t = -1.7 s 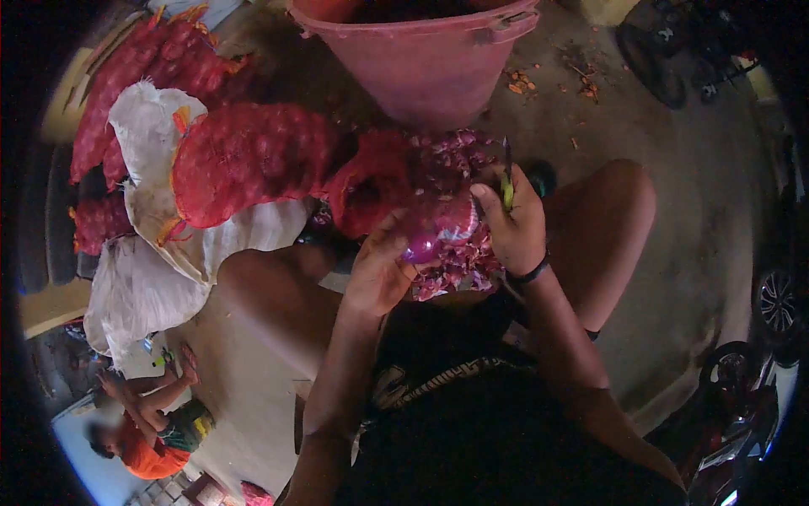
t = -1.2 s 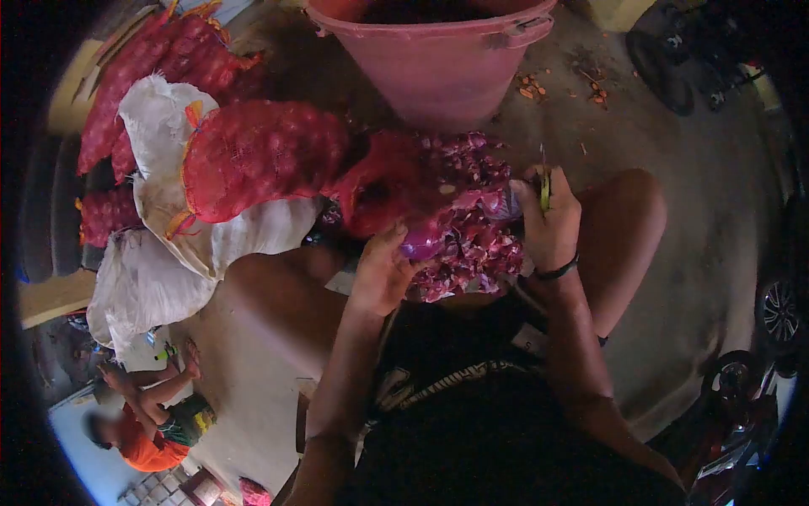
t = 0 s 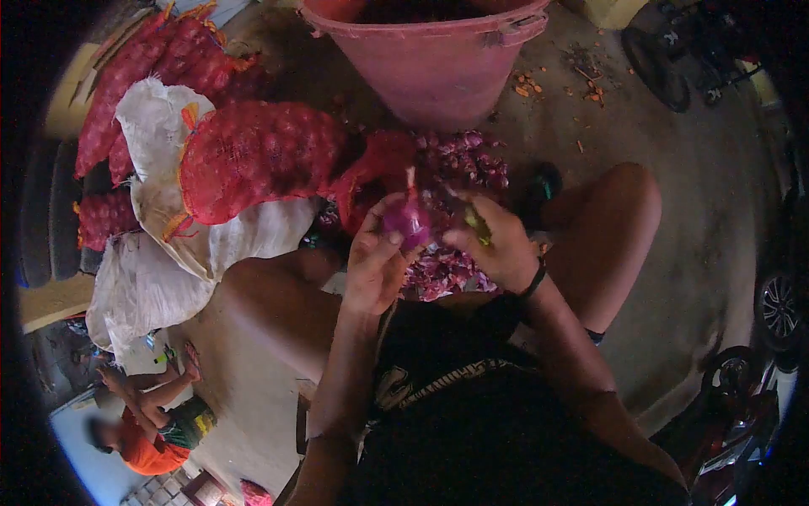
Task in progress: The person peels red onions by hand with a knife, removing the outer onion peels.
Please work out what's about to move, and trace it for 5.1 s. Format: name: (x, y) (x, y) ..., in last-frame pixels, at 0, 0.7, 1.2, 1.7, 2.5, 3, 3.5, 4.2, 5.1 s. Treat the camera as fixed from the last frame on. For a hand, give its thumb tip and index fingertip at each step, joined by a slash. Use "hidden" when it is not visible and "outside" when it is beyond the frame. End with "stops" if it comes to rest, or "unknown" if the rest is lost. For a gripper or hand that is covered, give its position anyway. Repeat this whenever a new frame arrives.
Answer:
small knife with yellow-green handle: (468, 213) (461, 223) (441, 213) (421, 207) (428, 203) (429, 227) (421, 207) (475, 203) (444, 235)
left hand: (398, 231)/(399, 196) (405, 231)/(398, 204) (372, 194)/(375, 182) (395, 155)/(393, 148) (387, 195)/(381, 188) (395, 210)/(386, 203) (379, 206)/(369, 195) (411, 225)/(410, 194) (415, 241)/(392, 199)
right hand: (454, 229)/(456, 204) (461, 235)/(464, 209) (437, 221)/(435, 191) (416, 215)/(416, 194) (416, 220)/(419, 186) (423, 244)/(423, 217) (410, 213)/(408, 189) (451, 217)/(445, 198) (440, 250)/(434, 204)

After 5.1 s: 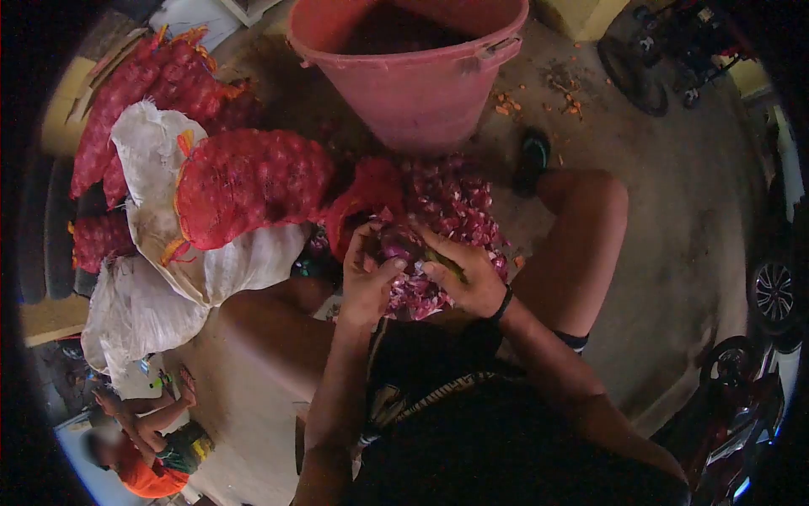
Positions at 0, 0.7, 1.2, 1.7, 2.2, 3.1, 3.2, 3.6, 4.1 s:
small knife with yellow-green handle: (431, 254) (427, 250) (438, 246) (449, 258) (432, 245) (434, 257) (438, 256) (436, 256) (442, 243)
red onion: (399, 245) (392, 246) (406, 240) (400, 238) (392, 234) (393, 239) (392, 238) (378, 237) (387, 233)
left hand: (405, 261)/(381, 223) (410, 260)/(377, 226) (410, 253)/(392, 224) (401, 251)/(394, 218) (390, 246)/(374, 213) (396, 250)/(372, 213) (394, 250)/(372, 213) (381, 246)/(372, 211) (388, 244)/(372, 210)
right hand: (428, 268)/(421, 226) (428, 262)/(421, 223) (434, 257)/(430, 228) (450, 250)/(433, 232) (429, 260)/(427, 229) (426, 262)/(418, 225) (429, 260)/(421, 227) (440, 255)/(423, 228) (436, 254)/(435, 213)

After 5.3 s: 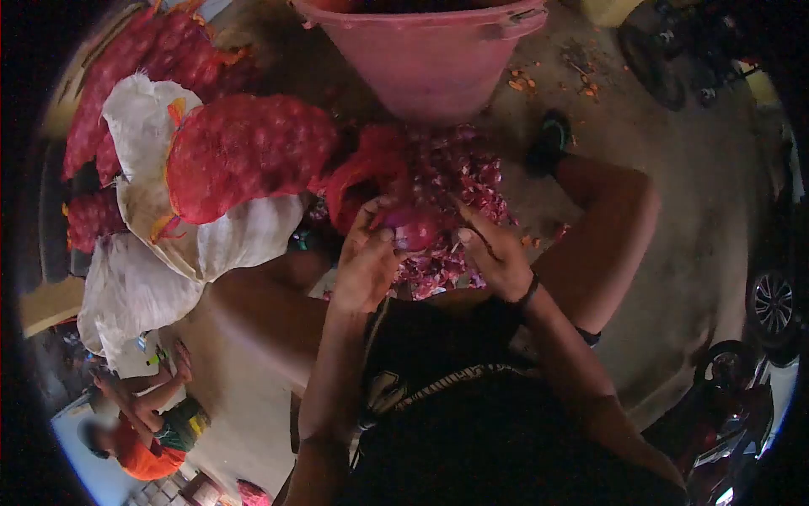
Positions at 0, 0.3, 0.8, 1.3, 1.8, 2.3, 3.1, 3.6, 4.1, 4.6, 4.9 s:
small knife with yellow-green handle: (460, 226) (449, 236) (445, 249) (439, 239) (436, 240) (453, 250) (447, 252) (447, 254) (442, 256) (463, 241) (441, 260)
left hand: (386, 231)/(395, 197) (381, 217)/(391, 188) (413, 248)/(402, 200) (404, 231)/(391, 191) (387, 218)/(409, 202) (403, 239)/(404, 208) (391, 236)/(394, 197) (379, 223)/(402, 201) (376, 221)/(400, 205) (405, 262)/(409, 213) (410, 258)/(395, 206)
right hand: (462, 237)/(457, 202) (458, 251)/(439, 219) (448, 248)/(435, 224) (449, 255)/(436, 215) (443, 258)/(431, 208) (458, 244)/(433, 219) (439, 269)/(436, 211) (442, 266)/(436, 213) (435, 269)/(427, 213) (468, 232)/(460, 200) (446, 274)/(444, 211)

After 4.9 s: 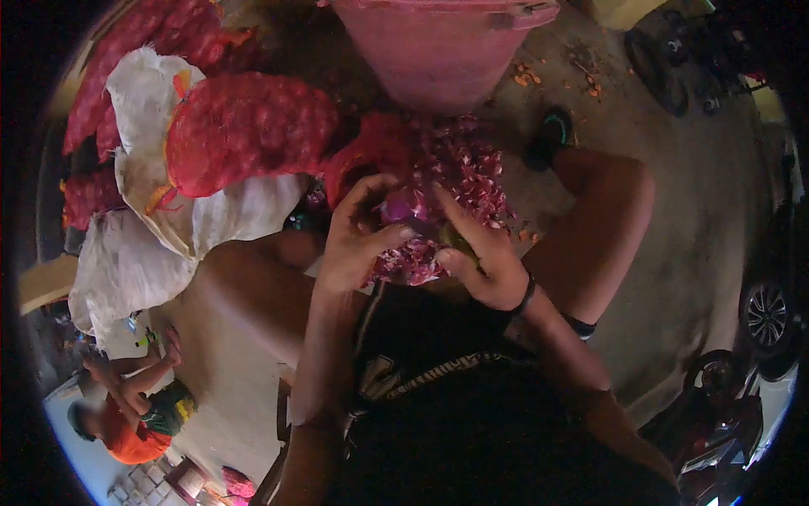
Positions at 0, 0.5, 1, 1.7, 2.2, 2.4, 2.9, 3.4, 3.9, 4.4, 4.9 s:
small knife with yellow-green handle: (442, 235) (456, 223) (447, 229) (460, 222) (454, 234) (477, 217) (449, 235) (479, 207) (440, 231) (441, 230) (446, 220)
red onion: (402, 209) (401, 214) (401, 200) (402, 204) (404, 224) (410, 226) (396, 210) (397, 206) (387, 200) (389, 200) (399, 205)
left hand: (411, 232)/(397, 180) (409, 244)/(397, 182) (408, 232)/(386, 170) (384, 216)/(395, 170) (384, 228)/(405, 188) (404, 250)/(412, 191) (411, 236)/(397, 183) (402, 235)/(388, 175) (404, 224)/(385, 165) (404, 225)/(388, 169) (411, 230)/(399, 173)
right hand: (446, 251)/(447, 186) (459, 226)/(450, 190) (442, 242)/(441, 185) (452, 240)/(457, 178) (452, 245)/(439, 201) (472, 211)/(466, 175) (441, 250)/(435, 190) (473, 197)/(475, 159) (446, 252)/(431, 193) (445, 244)/(430, 190) (445, 227)/(433, 185)

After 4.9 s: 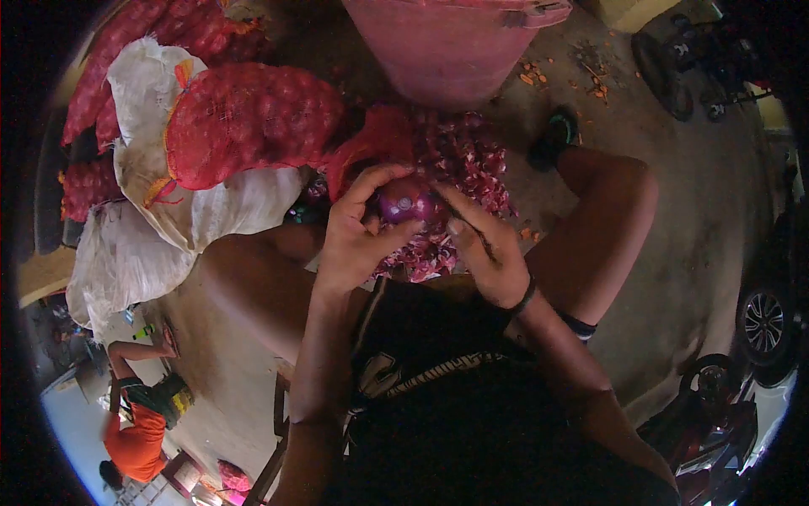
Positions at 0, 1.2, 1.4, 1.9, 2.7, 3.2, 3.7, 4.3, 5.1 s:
small knife with yellow-green handle: (455, 220) (462, 232) (450, 230) (452, 222) (461, 217) (485, 207) (492, 191) (458, 164) (451, 152)
left hand: (419, 228)/(407, 170) (415, 220)/(389, 158) (409, 220)/(388, 159) (415, 227)/(401, 162) (421, 234)/(405, 171) (406, 223)/(391, 163) outside (415, 171)/(413, 175) (373, 177)/(372, 173)
right hand: (453, 226)/(443, 183) (458, 233)/(455, 179) (451, 244)/(440, 190) (454, 235)/(437, 191) (466, 223)/(452, 182) (476, 207)/(483, 169) (487, 197)/(486, 169) (452, 178)/(449, 148) (457, 165)/(449, 141)

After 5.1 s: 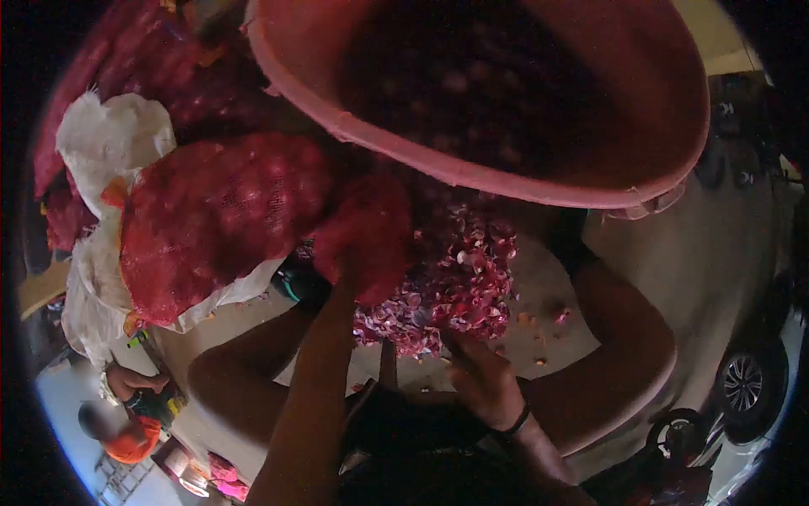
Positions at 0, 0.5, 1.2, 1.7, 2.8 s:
small knife with yellow-green handle: (453, 350) (454, 353) (450, 354) (444, 459) (433, 471)
red onion: hidden hidden hidden (384, 420) (400, 444)
left hand: (367, 253)/(367, 245) (365, 258)/(365, 244) (351, 261)/(347, 235) (378, 442)/(372, 394) (407, 462)/(391, 427)
right hand: (457, 370)/(454, 332) (453, 376)/(453, 333) (446, 378)/(454, 335) (437, 476)/(437, 436) (429, 482)/(433, 451)

